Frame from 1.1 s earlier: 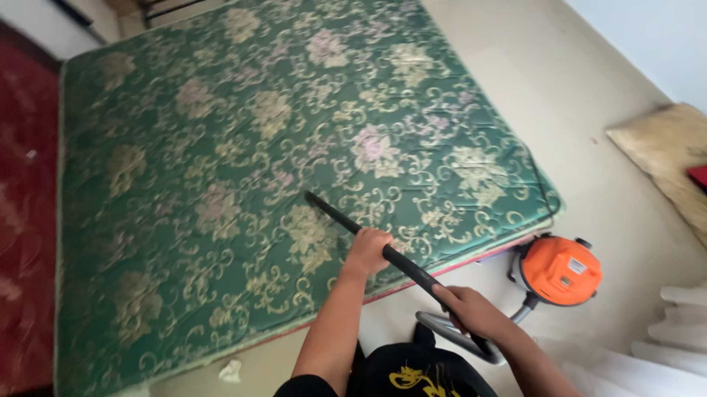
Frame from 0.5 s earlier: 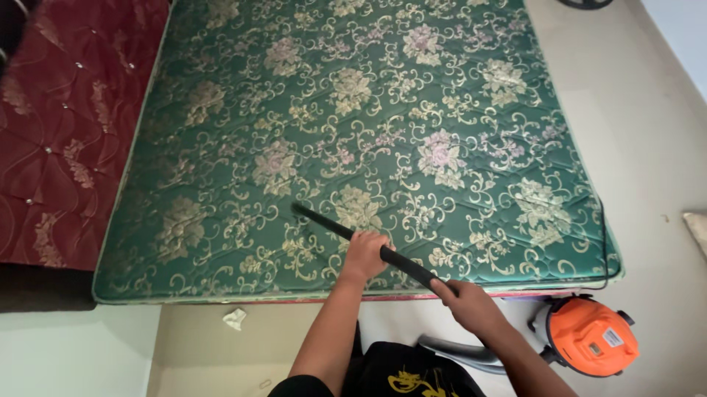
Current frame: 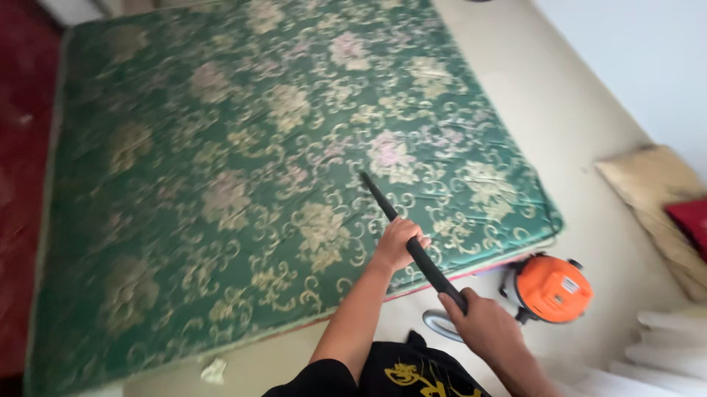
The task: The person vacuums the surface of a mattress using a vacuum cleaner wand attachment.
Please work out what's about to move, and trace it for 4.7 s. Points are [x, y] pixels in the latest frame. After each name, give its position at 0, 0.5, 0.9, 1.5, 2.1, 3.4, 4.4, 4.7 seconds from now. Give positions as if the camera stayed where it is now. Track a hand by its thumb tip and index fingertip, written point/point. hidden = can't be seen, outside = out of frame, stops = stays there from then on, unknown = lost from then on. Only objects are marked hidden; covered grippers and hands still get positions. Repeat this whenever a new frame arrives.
black vacuum wand with hose: [413, 245] [380, 262] [361, 267] [389, 256] [363, 265] [393, 242] [429, 216] [402, 225]
left hand: [429, 243]/[416, 243] [394, 257]/[385, 257] [374, 262]/[362, 264] [399, 262]/[396, 258] [375, 262]/[364, 263] [402, 241]/[393, 241] [433, 220]/[431, 219] [407, 229]/[404, 228]
right hand: [446, 300]/[465, 311] [421, 308]/[431, 323] [404, 310]/[421, 323] [433, 301]/[447, 336] [405, 309]/[424, 330] [441, 280]/[452, 296] [486, 244]/[502, 266] [462, 236]/[478, 256]

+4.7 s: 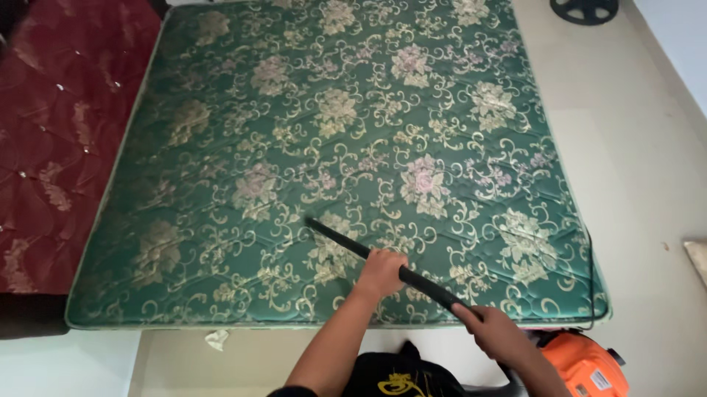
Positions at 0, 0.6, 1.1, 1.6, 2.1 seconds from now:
black vacuum wand with hose: [399, 271] [433, 271] [378, 278] [373, 278] [398, 279]
left hand: [405, 275]/[402, 273] [449, 276]/[438, 273] [385, 283]/[385, 279] [386, 279]/[374, 279] [402, 283]/[401, 282]
right hand: [456, 307]/[469, 333] [457, 342]/[475, 357] [428, 327]/[439, 358] [412, 334]/[428, 344] [449, 332]/[461, 362]

